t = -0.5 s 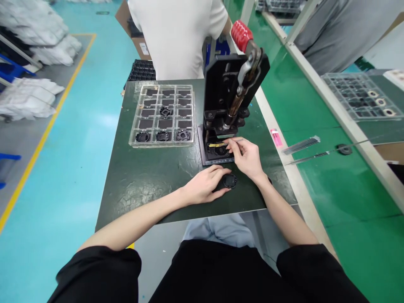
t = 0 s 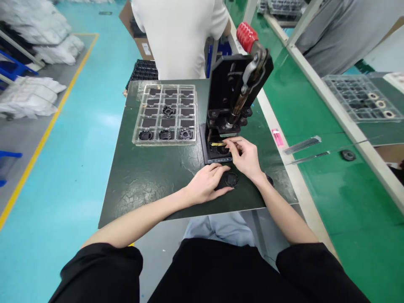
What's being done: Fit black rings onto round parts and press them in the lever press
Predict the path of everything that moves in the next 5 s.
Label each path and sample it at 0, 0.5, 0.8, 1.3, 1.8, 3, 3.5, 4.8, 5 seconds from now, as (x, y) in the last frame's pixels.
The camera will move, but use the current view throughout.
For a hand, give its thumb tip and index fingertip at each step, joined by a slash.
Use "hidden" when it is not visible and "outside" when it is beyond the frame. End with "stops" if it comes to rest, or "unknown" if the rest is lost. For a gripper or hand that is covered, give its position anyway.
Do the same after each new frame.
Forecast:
thin metal pick: (235, 143) (256, 151) (254, 176) (249, 172) hidden hidden (242, 170) (260, 170) (261, 161)
left hand: (234, 189)/(231, 170) (231, 189)/(234, 172) (234, 190)/(233, 171) (232, 192)/(228, 170) (231, 190)/(229, 171) (231, 190)/(227, 173) (234, 192)/(228, 170) (232, 190)/(223, 176) (231, 191)/(226, 176)
right hand: (228, 141)/(223, 145) (247, 152)/(243, 155) (246, 177)/(244, 182) (239, 173)/(236, 176) (235, 175)/(234, 180) (234, 175)/(234, 181) (233, 175)/(235, 180) (245, 170)/(245, 172) (243, 159)/(242, 160)

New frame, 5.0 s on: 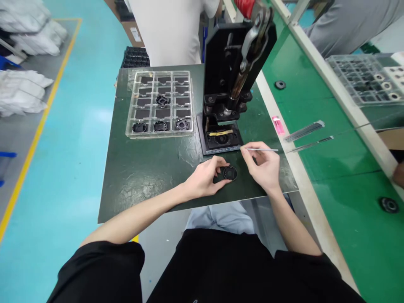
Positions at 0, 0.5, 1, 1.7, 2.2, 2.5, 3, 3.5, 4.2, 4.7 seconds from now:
thin metal pick: (260, 150) (237, 128) (249, 129) (245, 162) (260, 160) (271, 158) (248, 160) (248, 159) (242, 161) (260, 163)
right hand: (241, 148)/(241, 150) (222, 132)/(226, 138) (233, 135)/(234, 140) (235, 166)/(234, 169) (233, 167)/(232, 173) (252, 158)/(249, 158) (250, 163)/(242, 147) (249, 162)/(246, 157) (240, 166)/(240, 160) (235, 165)/(236, 174)

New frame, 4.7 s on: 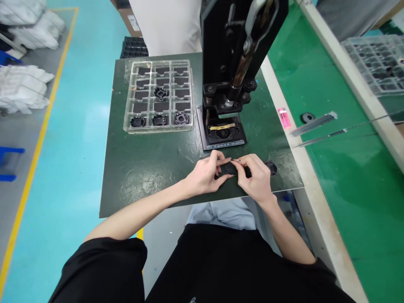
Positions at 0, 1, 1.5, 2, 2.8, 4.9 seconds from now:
black round part: (229, 169) (222, 130) (227, 133) (227, 133) (227, 133) hidden
black round part: (307, 118) (307, 118) (307, 118) (307, 118) (307, 118) (338, 201)
red-handled press lever: outside outside outside (259, 28) outside outside
thin metal pick: (264, 159) (301, 163) (304, 165) (307, 166) hidden hidden
left hand: (231, 177)/(227, 161) (220, 137)/(206, 127) (191, 27)/(173, 35) (298, 2)/(273, 28) (174, 15)/(184, 31) unknown
right hand: (237, 161)/(238, 170) (301, 161)/(297, 155) (303, 163)/(294, 158) (302, 163)/(292, 157) (294, 164)/(283, 155) (327, 200)/(332, 191)

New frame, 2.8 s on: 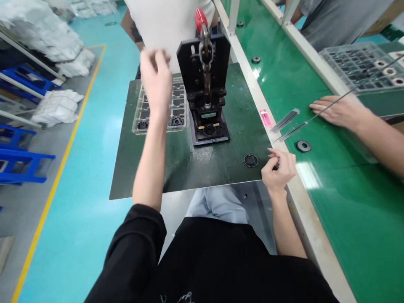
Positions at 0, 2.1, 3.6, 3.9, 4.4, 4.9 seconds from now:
black round part: (210, 130) hidden outside hidden hidden hidden
black round part: (304, 146) (310, 188) hidden (267, 175) (272, 178) (226, 162)
clear plastic parts tray: (162, 105) hidden outside (365, 59) stops
right hand: (276, 158)/(267, 151) (311, 191)/(317, 184) unknown

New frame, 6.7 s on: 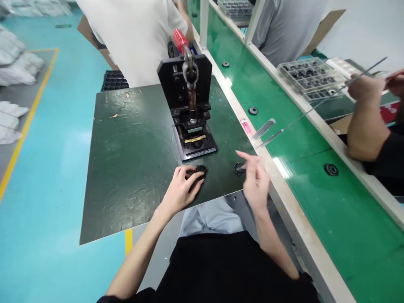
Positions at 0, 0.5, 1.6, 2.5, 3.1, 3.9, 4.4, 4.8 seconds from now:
black round part: (200, 171) (204, 174) (205, 175) stops
thin metal pick: (245, 166) hidden (217, 137) (222, 153) (226, 164) (211, 165) (217, 162) (222, 159)
left hand: (200, 181)/(203, 173) (206, 181)/(201, 162) (206, 181)/(198, 165) (208, 182)/(201, 168) (208, 182)/(201, 170) stops
right hand: (251, 161)/(237, 155) (201, 135)/(200, 140) (209, 138)/(211, 145) (208, 169)/(211, 176) (225, 168)/(219, 160) (208, 162)/(208, 166) (208, 167)/(206, 171) (225, 156)/(221, 162)

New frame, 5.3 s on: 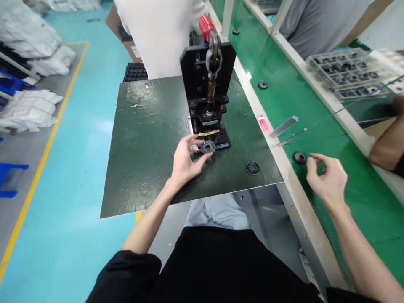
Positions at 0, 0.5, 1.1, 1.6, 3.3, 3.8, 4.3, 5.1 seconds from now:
black round part: (208, 147) (210, 138) (211, 140) (212, 139) (210, 138) (275, 175) (339, 133) (349, 141)
black round part: (300, 157) (308, 169) (223, 166) (223, 163) (223, 163) (223, 163) (222, 163) (219, 162)
black round part: (263, 85) (263, 85) (263, 85) (263, 85) (263, 85) (263, 85) (263, 85) (317, 120)
left hand: (211, 155)/(199, 139) (209, 144)/(201, 132) (209, 147)/(196, 131) (211, 149)/(189, 128) (206, 147)/(187, 125) (203, 144)/(179, 127) (226, 169)/(223, 148) (219, 168)/(214, 154)
right hand: (304, 160)/(307, 162) (294, 165)/(306, 167) (220, 172)/(225, 160) (227, 2)/(233, 53) (200, 136)/(217, 135) (263, 172)/(271, 169) (322, 128)/(332, 129) (291, 127)/(298, 122)

